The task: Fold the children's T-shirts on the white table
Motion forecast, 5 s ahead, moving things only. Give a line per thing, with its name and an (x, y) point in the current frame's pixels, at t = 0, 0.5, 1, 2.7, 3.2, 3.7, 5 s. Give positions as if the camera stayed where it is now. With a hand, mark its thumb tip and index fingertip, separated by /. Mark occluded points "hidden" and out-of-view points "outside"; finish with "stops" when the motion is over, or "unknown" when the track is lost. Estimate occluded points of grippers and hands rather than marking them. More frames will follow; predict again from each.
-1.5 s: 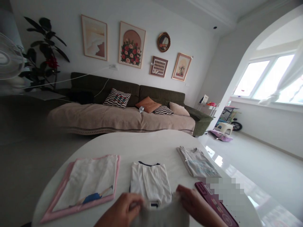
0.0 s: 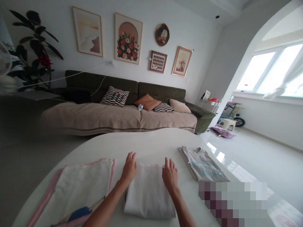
white jersey T-shirt with navy trim: (150, 190) (150, 189) (151, 188) (159, 201) (161, 196) (165, 186) (208, 160)
left hand: (135, 163)/(138, 154) (146, 176)/(145, 165) (149, 190)/(146, 175) (138, 181)/(138, 182) (142, 171)/(140, 167) (146, 176)/(144, 172) (191, 166)/(183, 158)
right hand: (166, 167)/(166, 159) (156, 171)/(158, 163) (157, 198)/(162, 184) (178, 186)/(179, 192) (176, 177)/(175, 180) (177, 177)/(178, 178) (196, 164)/(196, 157)

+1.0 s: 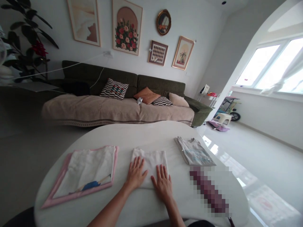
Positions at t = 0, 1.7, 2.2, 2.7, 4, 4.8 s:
white jersey T-shirt with navy trim: (149, 169) (155, 178) (157, 175) (160, 168) (200, 149) (198, 152)
left hand: (147, 172)/(145, 161) (138, 165)/(138, 166) (141, 157)/(139, 155) (145, 161)/(143, 158) (184, 154)/(178, 148) (103, 173)/(103, 172)
right hand: (154, 178)/(158, 168) (172, 170)/(172, 174) (170, 162)/(170, 165) (172, 163)/(172, 164) (189, 153)/(190, 147) (152, 192)/(150, 182)

